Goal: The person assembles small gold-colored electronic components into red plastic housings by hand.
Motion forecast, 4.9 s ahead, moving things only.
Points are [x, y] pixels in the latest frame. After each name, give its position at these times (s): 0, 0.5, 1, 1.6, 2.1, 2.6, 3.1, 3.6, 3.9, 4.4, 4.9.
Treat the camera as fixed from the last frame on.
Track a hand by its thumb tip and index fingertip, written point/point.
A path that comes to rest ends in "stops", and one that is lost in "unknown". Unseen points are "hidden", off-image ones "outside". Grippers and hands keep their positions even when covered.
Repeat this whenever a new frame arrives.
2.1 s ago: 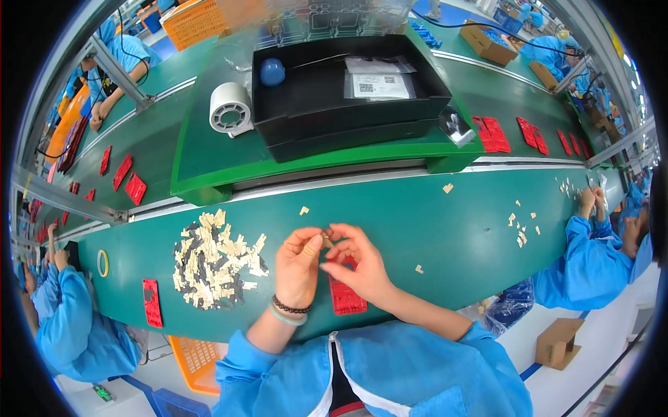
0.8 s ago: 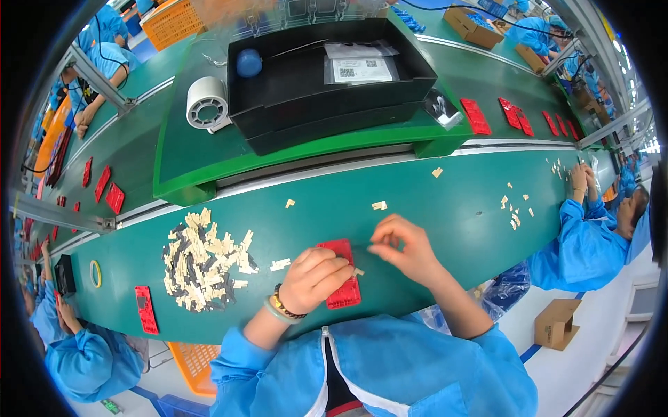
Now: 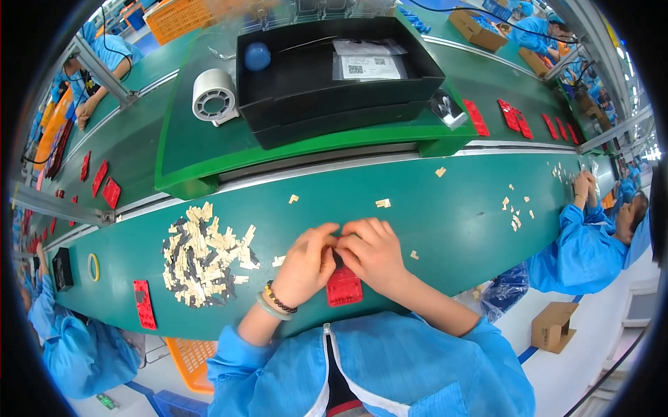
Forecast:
red plastic housing: [476, 118] [476, 118] [476, 118] [476, 118] [476, 118] [480, 172] [343, 259] stops
small gold and black component: hidden hidden hidden hidden hidden hidden [286, 266] [333, 252] [335, 258] [358, 281] [349, 271]
left hand: [327, 253]/[332, 227] [346, 280]/[339, 258] [344, 279]/[339, 259] [346, 268]/[346, 245] [346, 268]/[340, 237] [267, 181]/[273, 160] [286, 266]/[285, 262] [331, 256]/[330, 258] [332, 264]/[335, 262] [344, 288]/[354, 276] [337, 268]/[342, 257]
right hand: [342, 254]/[345, 242] [343, 238]/[345, 241] [342, 240]/[345, 241] [360, 254]/[358, 241] [467, 146]/[470, 130] [472, 180]/[475, 174] [346, 297]/[341, 287] [341, 251]/[339, 243] [342, 261]/[339, 253] [396, 234]/[401, 224] [362, 275]/[368, 265]

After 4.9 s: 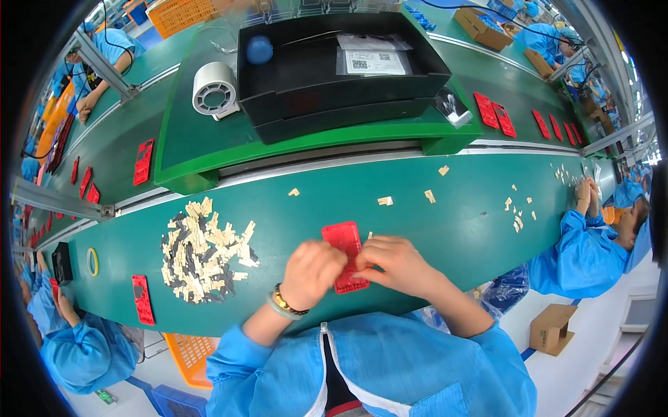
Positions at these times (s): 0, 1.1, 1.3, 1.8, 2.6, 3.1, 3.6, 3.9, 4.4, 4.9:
red plastic housing: [345, 256] [350, 258] [349, 258] [349, 259] [349, 256] [336, 239] hidden hidden hidden hidden
red plastic housing: [485, 109] [485, 109] [485, 109] [485, 109] [485, 109] [485, 109] [485, 109] [485, 119] [433, 210] [348, 249]
red plastic housing with window: [143, 300] [143, 300] [143, 300] [143, 300] [143, 300] [143, 300] [134, 289] [314, 242] [319, 256] [319, 256]
small gold and black component: [350, 269] [341, 228] hidden hidden hidden hidden hidden hidden hidden hidden
left hand: [338, 266]/[343, 255] [341, 268]/[343, 249] [341, 268]/[343, 249] [344, 262]/[343, 244] [346, 246]/[346, 223] [245, 241]/[230, 224] [144, 303]/[132, 290] [305, 270]/[293, 248] [251, 238]/[246, 231] [252, 234]/[249, 231]
right hand: [363, 273]/[369, 263] [349, 228]/[353, 226] unknown

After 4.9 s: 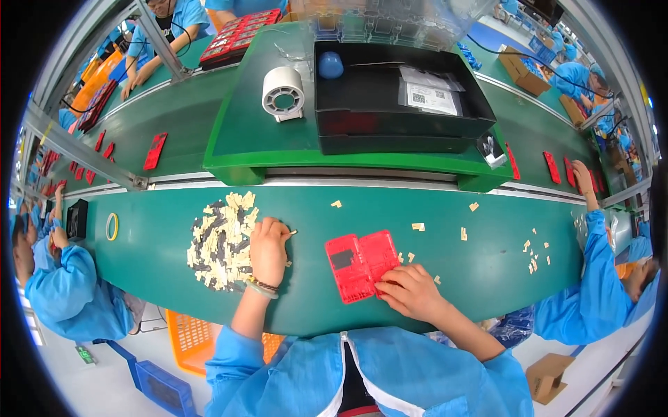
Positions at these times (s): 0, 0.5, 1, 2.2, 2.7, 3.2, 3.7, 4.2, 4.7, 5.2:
red plastic housing: [381, 263] [387, 259] [387, 259] [387, 259] [386, 262] [388, 260] [392, 260] [398, 260] [408, 228] hidden
small gold and black component: [291, 232] [362, 247] [384, 273] [377, 266] [374, 239] [372, 239] hidden hidden hidden hidden
left hand: [286, 235]/[284, 231] [356, 253]/[355, 250] [374, 288]/[375, 286] [369, 272]/[378, 250] [378, 279]/[375, 260] [377, 278]/[375, 261] [378, 267]/[377, 248] [377, 254]/[377, 232] [333, 261]/[332, 239] [274, 234]/[271, 225]
right hand: [384, 297]/[380, 284] [365, 250]/[365, 240] [389, 272]/[388, 265] [383, 273]/[387, 264] [378, 234]/[380, 237] [377, 236]/[380, 238] [384, 246]/[385, 238] [381, 299]/[384, 287] [405, 256]/[408, 247] [354, 283]/[343, 266]

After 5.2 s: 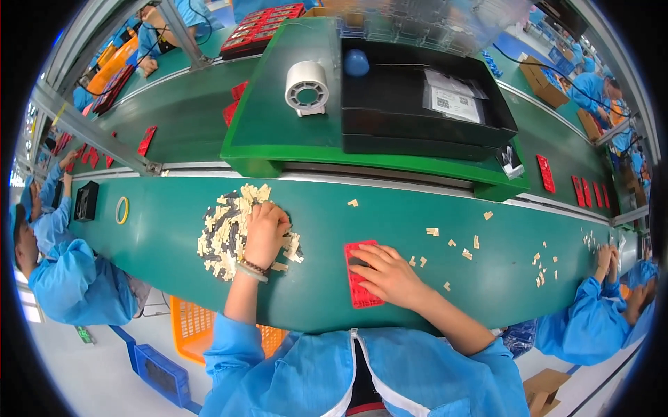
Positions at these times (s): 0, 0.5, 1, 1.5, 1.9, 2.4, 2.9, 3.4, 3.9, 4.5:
red plastic housing with window: [364, 274] [376, 277] stops
small gold and black component: hidden hidden hidden hidden [331, 232] [382, 253] [391, 305] [387, 286] [377, 263] [369, 242]
left hand: [287, 228]/[284, 219] [287, 237]/[283, 225] [295, 244]/[295, 234] [296, 233]/[295, 227] [325, 238]/[326, 213] [376, 266]/[380, 262] [385, 304]/[386, 297] [379, 289]/[382, 283] [364, 268]/[373, 255] [372, 278]/[375, 260]

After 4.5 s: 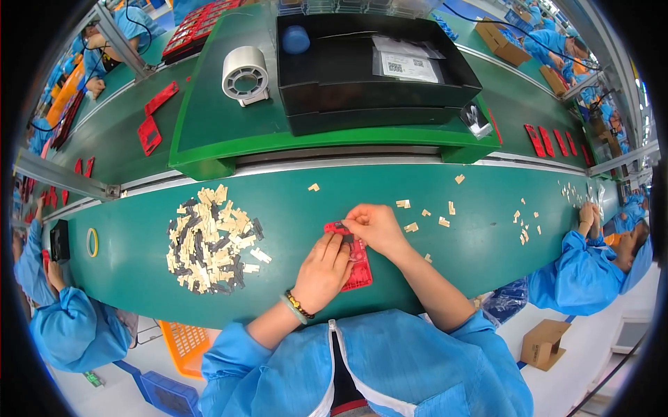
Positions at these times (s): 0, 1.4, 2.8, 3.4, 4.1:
red plastic housing: [497, 131] [485, 119] [356, 253] stops
small gold and black component: hidden hidden [316, 242] [348, 249] [361, 265]
left hand: [349, 263]/[347, 244] [345, 249]/[341, 220] [303, 255]/[308, 245] [348, 260]/[351, 255] [356, 269]/[361, 265]
right hand: [344, 222]/[347, 224] [480, 150]/[483, 140] [339, 254]/[335, 247] [358, 249]/[357, 242] [365, 265]/[363, 258]

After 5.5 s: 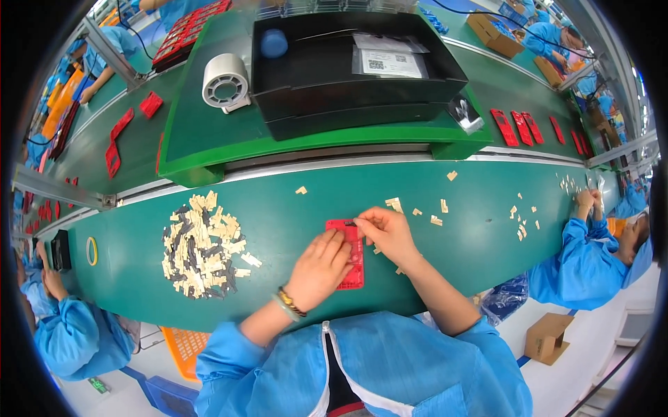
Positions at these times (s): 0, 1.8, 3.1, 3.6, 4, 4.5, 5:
red plastic housing: [504, 127] [504, 127] [485, 181] [349, 259] stops
small gold and black component: hidden hidden hidden [308, 233] [333, 230] [354, 224] [359, 243]
left hand: [346, 260]/[348, 239] [350, 245]/[345, 223] [228, 232]/[222, 232] [296, 235]/[298, 230] [336, 236]/[332, 222] [344, 234]/[351, 234] [353, 269]/[354, 261]
right hand: [356, 223]/[355, 223] [484, 163]/[487, 146] [470, 200]/[473, 192] [325, 251]/[320, 228] [342, 234]/[338, 228] [352, 231]/[362, 222] [366, 240]/[362, 236]

